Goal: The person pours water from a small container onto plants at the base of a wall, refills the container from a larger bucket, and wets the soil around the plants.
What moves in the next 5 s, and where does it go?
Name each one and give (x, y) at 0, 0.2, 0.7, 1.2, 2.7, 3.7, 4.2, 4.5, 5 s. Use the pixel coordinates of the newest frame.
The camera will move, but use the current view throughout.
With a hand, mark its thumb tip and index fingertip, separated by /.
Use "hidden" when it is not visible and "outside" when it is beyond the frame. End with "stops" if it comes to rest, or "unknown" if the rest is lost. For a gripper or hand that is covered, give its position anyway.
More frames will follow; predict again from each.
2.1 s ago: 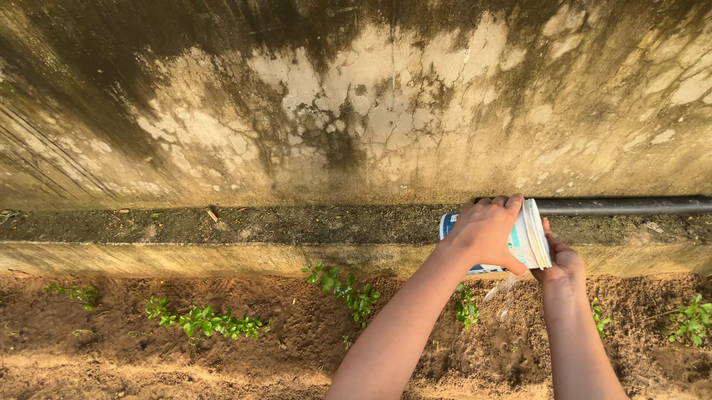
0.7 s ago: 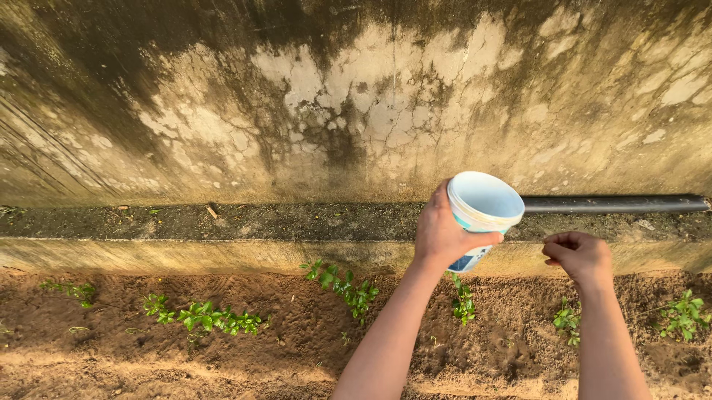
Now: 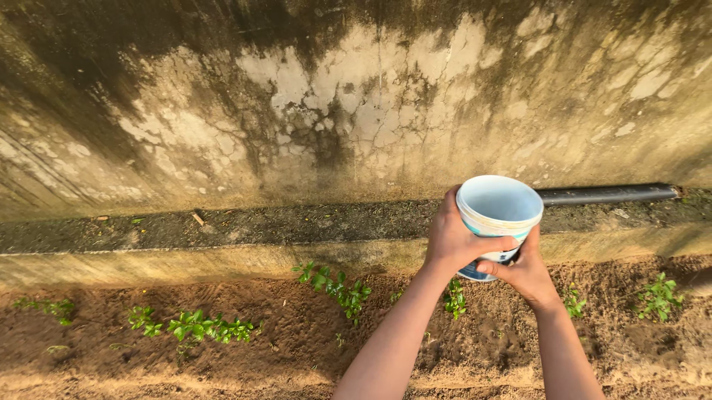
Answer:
small white and blue plastic paint tub: (496, 226) (515, 231) (579, 247) (603, 248) (612, 220) (569, 217) (561, 215) (585, 215) (620, 222)
left hand: (512, 240)/(466, 184) (528, 253)/(488, 188) (482, 219)/(493, 223) (490, 231)/(494, 236) (498, 209)/(508, 203) (462, 215)/(469, 219) (467, 221)/(481, 217) (483, 218)/(494, 217) (528, 214)/(538, 212)
right hand: (478, 266)/(517, 203) (491, 264)/(537, 212) (546, 285)/(638, 233) (595, 295)/(659, 222) (606, 266)/(653, 187) (570, 262)/(604, 184) (564, 261)/(594, 182) (586, 264)/(624, 182) (612, 269)/(666, 191)

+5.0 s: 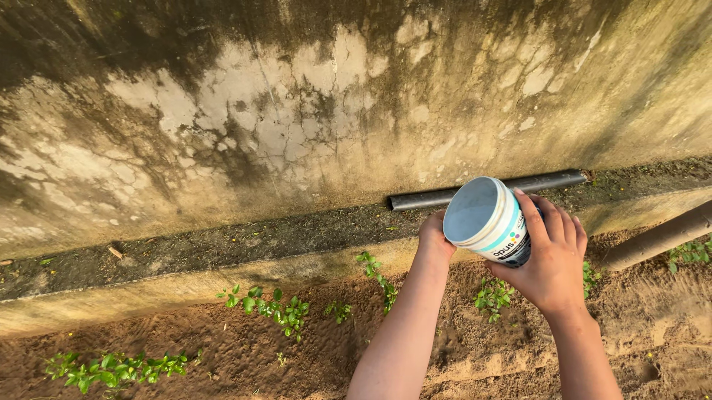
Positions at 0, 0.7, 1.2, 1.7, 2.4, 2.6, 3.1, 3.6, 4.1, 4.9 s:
small white and blue plastic paint tub: (491, 221) (465, 224) (462, 221) (461, 222) (436, 223) (423, 225) (415, 224) (413, 226) (416, 223) (425, 211)
left hand: (446, 213)/(456, 209) (413, 218)/(424, 216) (403, 222)/(415, 223) (411, 208)/(418, 207) (407, 235)/(407, 240) (410, 241)/(407, 247) (389, 237)/(385, 244) (390, 236)/(387, 243) (385, 231)/(389, 237) (402, 229)/(396, 198)
right hand: (490, 265)/(521, 191) (471, 268)/(488, 193) (467, 267)/(486, 189) (464, 266)/(491, 189) (445, 266)/(453, 192) (436, 267)/(440, 194) (425, 267)/(431, 193) (425, 270)/(430, 196) (428, 265)/(429, 193) (422, 254)/(455, 181)

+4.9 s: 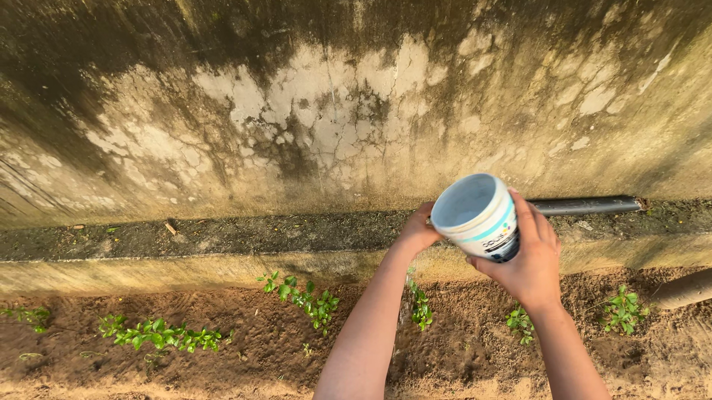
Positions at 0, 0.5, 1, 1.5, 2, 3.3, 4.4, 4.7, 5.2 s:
small white and blue plastic paint tub: (478, 218) (509, 223) (446, 223) (348, 225) (315, 228) (399, 214) (504, 221) (504, 218) (520, 226)
left hand: (447, 236)/(442, 205) (489, 275)/(475, 204) (430, 262)/(424, 196) (343, 263)/(330, 197) (316, 265)/(296, 198) (393, 250)/(382, 184) (494, 259)/(487, 189) (494, 258)/(485, 186) (504, 262)/(504, 192)
right hand: (471, 260)/(514, 190) (487, 249)/(546, 197) (513, 215)/(489, 205) (398, 208)/(396, 203) (364, 216)/(352, 211) (435, 207)/(426, 198) (541, 223)/(534, 210) (538, 217)/(524, 204) (549, 233)/(534, 221)

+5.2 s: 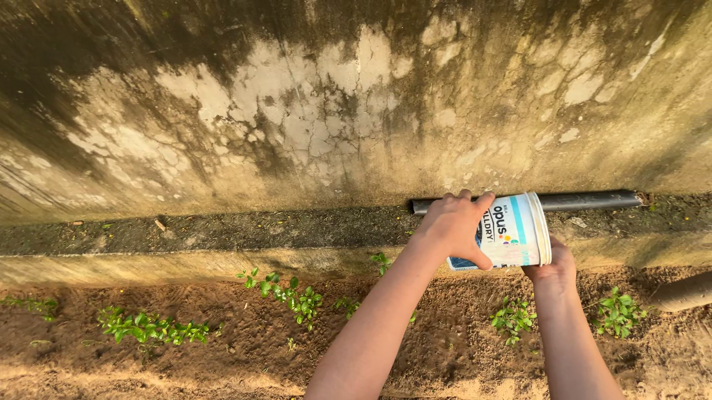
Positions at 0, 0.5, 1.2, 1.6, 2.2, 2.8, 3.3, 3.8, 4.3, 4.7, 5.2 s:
small white and blue plastic paint tub: (502, 232) (523, 242) (537, 236) (543, 241) (554, 242) (546, 245) (540, 244) (559, 243) (565, 233) (563, 232) (554, 235)
left hand: (482, 270)/(488, 195) (498, 283)/(508, 202) (512, 279)/(522, 197) (515, 281)/(530, 200) (524, 283)/(541, 202) (519, 288)/(533, 205) (522, 293)/(532, 203) (529, 282)/(560, 201) (538, 276)/(566, 192) (540, 275)/(565, 190) (525, 275)/(556, 194)
right hand: (547, 236)/(532, 222) (565, 257)/(549, 233) (583, 246)/(569, 227) (583, 255)/(568, 234) (602, 258)/(584, 239) (590, 254)/(577, 233) (582, 256)/(562, 236) (594, 248)/(579, 224) (611, 254)/(597, 226) (609, 244)/(598, 223) (589, 246)/(574, 225)

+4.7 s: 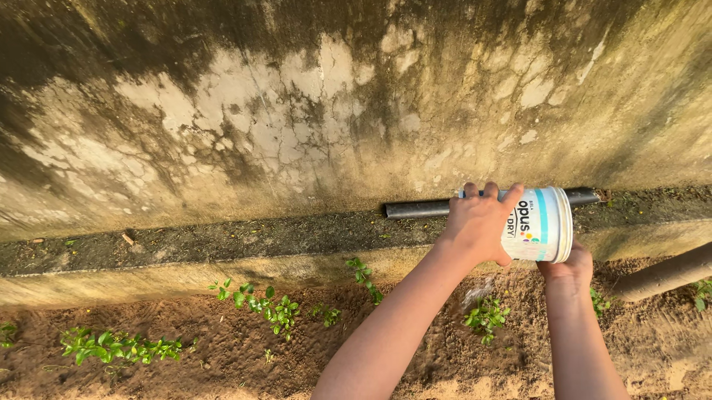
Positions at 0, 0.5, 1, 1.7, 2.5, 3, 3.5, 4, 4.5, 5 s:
small white and blue plastic paint tub: (520, 224) (512, 228) (472, 215) (470, 219) (445, 210) (443, 213) (416, 213) (407, 216) (410, 219) (398, 212)
left hand: (501, 266)/(519, 185) (488, 267)/(512, 190) (455, 256)/(465, 177) (451, 256)/(468, 182) (429, 251)/(440, 175) (426, 252)/(438, 178) (406, 231)/(418, 178) (396, 233)/(407, 179) (403, 232)/(414, 183) (392, 228)/(404, 177)
right hand: (566, 235)/(556, 216) (549, 238)/(535, 218) (516, 214)/(500, 197) (513, 223)/(496, 203) (486, 209)/(468, 190) (485, 218)/(467, 198) (450, 201)/(432, 188) (443, 201)/(424, 189) (445, 207)/(427, 195) (434, 204)/(417, 191)

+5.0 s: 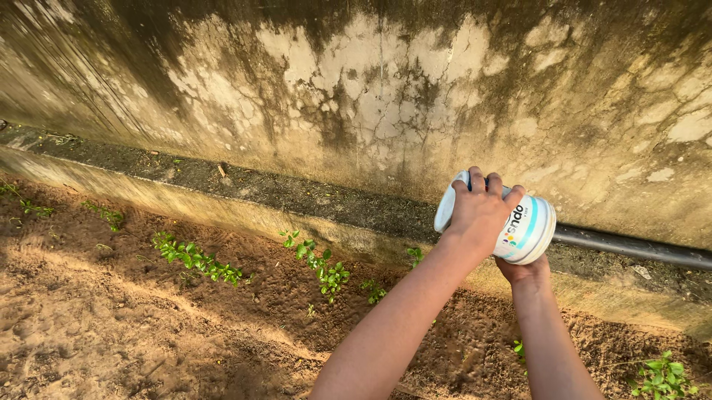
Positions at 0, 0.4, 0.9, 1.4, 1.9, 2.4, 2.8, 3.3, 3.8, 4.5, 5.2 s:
small white and blue plastic paint tub: (498, 220) (471, 205) (420, 206) (396, 217) (302, 238) (209, 289) (179, 345) outside outside outside outside
left hand: (487, 235)/(518, 186) (467, 231)/(494, 175) (415, 247)/(409, 175) (403, 251)/(364, 193) (303, 279)/(266, 225) (211, 370)/(160, 342) outside outside outside outside outside
right hand: (533, 225)/(518, 205) (516, 227)/(500, 221) (541, 194)/(541, 194) (464, 216)/(476, 191) (318, 246)/(326, 239) (220, 309)/(229, 288) (198, 355)/(199, 336) outside outside outside outside

